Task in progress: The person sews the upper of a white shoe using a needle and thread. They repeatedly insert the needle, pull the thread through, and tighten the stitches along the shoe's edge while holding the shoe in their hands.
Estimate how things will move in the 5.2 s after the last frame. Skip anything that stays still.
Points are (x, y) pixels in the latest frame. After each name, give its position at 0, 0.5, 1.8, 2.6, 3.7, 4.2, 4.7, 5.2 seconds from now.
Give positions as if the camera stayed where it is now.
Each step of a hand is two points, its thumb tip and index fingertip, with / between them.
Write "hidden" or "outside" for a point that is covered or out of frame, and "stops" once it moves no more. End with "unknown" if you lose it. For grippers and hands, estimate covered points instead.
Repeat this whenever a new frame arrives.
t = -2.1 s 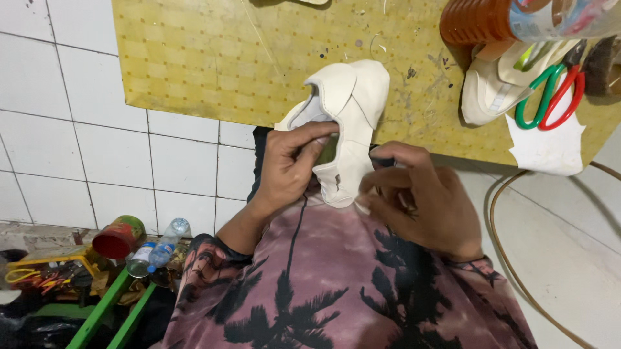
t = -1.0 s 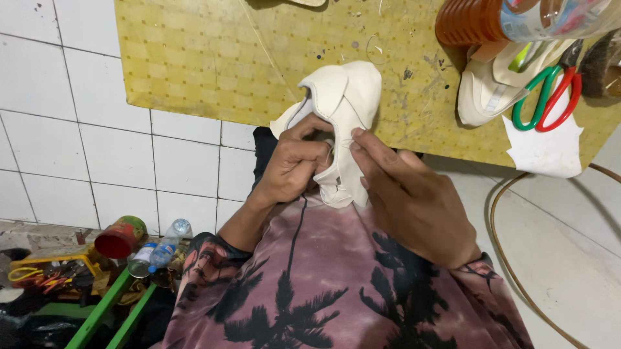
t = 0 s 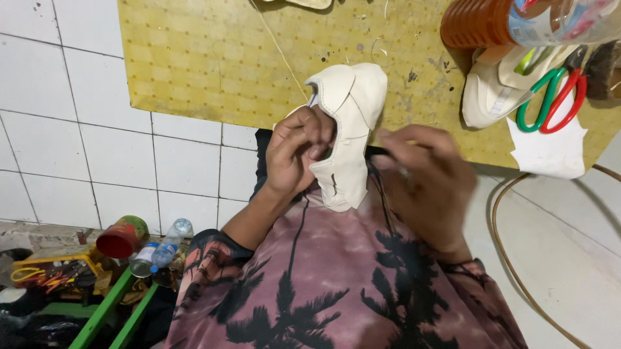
white thread: (283, 56) (282, 60) (276, 66) (271, 80) (292, 54) stops
left hand: (314, 130)/(314, 142) (327, 149)/(330, 139) (328, 154)/(326, 151) (325, 146)/(327, 152) (344, 148)/(337, 153) (336, 149)/(330, 160) (338, 151)/(333, 161) (340, 153)/(336, 165)
right hand: (376, 156)/(381, 139) (355, 149)/(349, 150) (351, 168)/(342, 172) (360, 164)/(350, 158) (371, 164)/(355, 151) (367, 164)/(351, 152) (370, 166)/(350, 152) (362, 168)/(350, 160)

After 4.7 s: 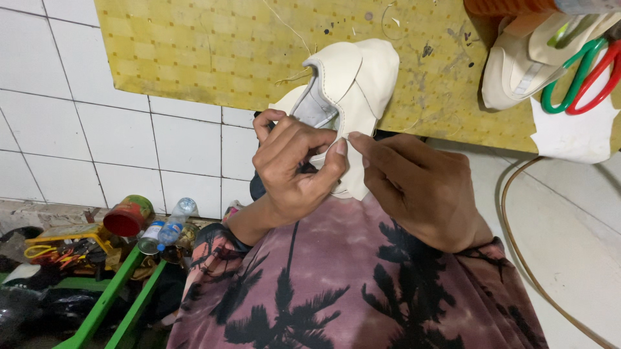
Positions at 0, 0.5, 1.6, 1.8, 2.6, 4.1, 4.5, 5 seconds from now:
sewing needle tool: hidden hidden (351, 141) (371, 144) (357, 135) hidden (407, 166) (418, 162)
white thread: (289, 27) (286, 29) (279, 44) (279, 45) (281, 37) (253, 47) (321, 115) (329, 123)
left hand: (341, 138)/(335, 149) (342, 141)/(338, 153) (345, 144)/(339, 145) (336, 139)/(342, 114) (337, 133)/(344, 130) (297, 131)/(308, 145) (295, 115)/(305, 140) (308, 126)/(319, 144)
right hand: (376, 154)/(354, 139) (367, 158)/(353, 148) (361, 131)/(343, 128) (365, 146)/(371, 134) (367, 140)/(368, 144) (400, 138)/(412, 112) (370, 138)/(377, 121) (368, 152)/(374, 153)

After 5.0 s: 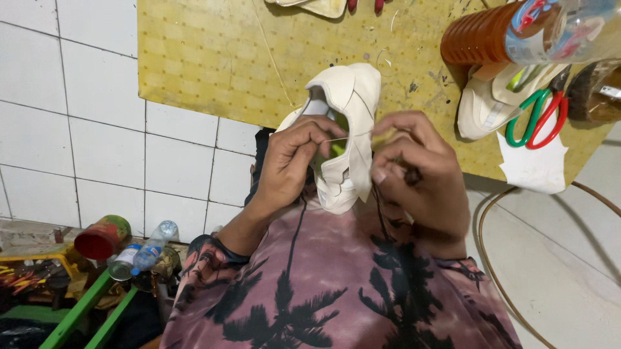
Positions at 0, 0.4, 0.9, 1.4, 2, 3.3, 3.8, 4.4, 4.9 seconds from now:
white thread: (336, 140) (331, 144) (338, 141) (342, 137) (346, 132) (287, 77) (285, 62) (283, 81) (287, 85)
left hand: (317, 142)/(326, 158) (308, 142)/(311, 164) (320, 139)/(333, 161) (322, 140)/(331, 161) (328, 141)/(335, 154) (336, 135)/(336, 119) (342, 148)/(340, 138) (333, 152)/(329, 151) (333, 147)/(331, 146)
right hand: (369, 165)/(374, 166) (372, 145)/(367, 149) (373, 152)/(370, 152) (378, 137)/(371, 131) (367, 126)/(363, 118) (355, 134)/(354, 135) (354, 151)/(347, 160) (345, 162)/(339, 169) (340, 157)/(338, 162)

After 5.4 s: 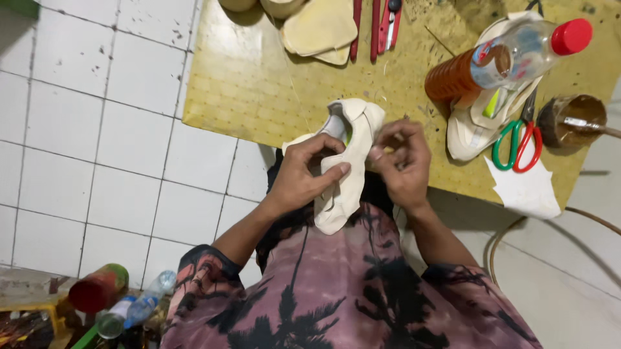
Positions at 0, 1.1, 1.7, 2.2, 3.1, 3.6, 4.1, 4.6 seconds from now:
white shoe upper: (349, 157) (344, 80) (333, 60) (339, 65) (380, 63) (381, 61) (375, 58) (375, 59)
white thread: hidden hidden hidden hidden (389, 122) (368, 126) hidden hidden
right hand: (374, 147)/(385, 130) (408, 106)/(425, 51) (387, 85)/(420, 57) (394, 87)/(425, 61) (417, 87)/(392, 86) (401, 88)/(393, 91) (396, 91)/(388, 111) (391, 90)/(388, 105)

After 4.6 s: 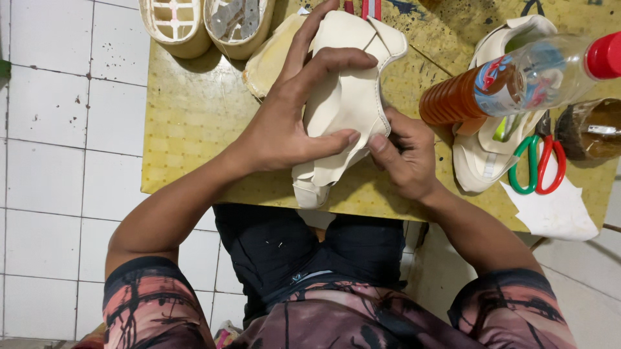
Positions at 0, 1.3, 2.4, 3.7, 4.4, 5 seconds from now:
white shoe upper: (349, 105) (348, 104) (347, 105) (344, 107) (352, 108) (361, 165)
left hand: (353, 130)/(369, 67) (344, 140)/(364, 53) (344, 139)/(360, 46) (345, 151)/(359, 40) (352, 147)/(352, 33) (357, 130)/(370, 93)
right hand: (373, 137)/(374, 149) (363, 143)/(346, 106) (352, 155)/(363, 79) (352, 157)/(344, 116) (357, 133)/(361, 144) (356, 169)/(356, 161)

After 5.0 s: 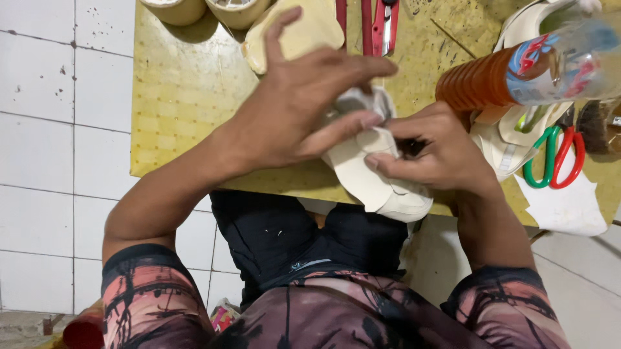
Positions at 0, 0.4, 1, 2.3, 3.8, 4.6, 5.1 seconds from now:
white shoe upper: (374, 155) (374, 153) (375, 136) (367, 133) (337, 128) (318, 153) (305, 166)
white thread: hidden hidden hidden (361, 156) (286, 133) (322, 189) (305, 186)
left hand: (374, 117)/(391, 73) (367, 139)/(398, 101) (361, 127)/(390, 84) (347, 148)/(334, 146) (338, 144)/(272, 97) (304, 173)/(260, 115) (252, 179)/(239, 156)
right hand: (367, 158)/(367, 149) (366, 160)/(391, 159) (373, 152)/(405, 157) (363, 167)/(388, 161) (346, 167)/(373, 170) (347, 215)/(339, 187) (334, 269)/(338, 258)

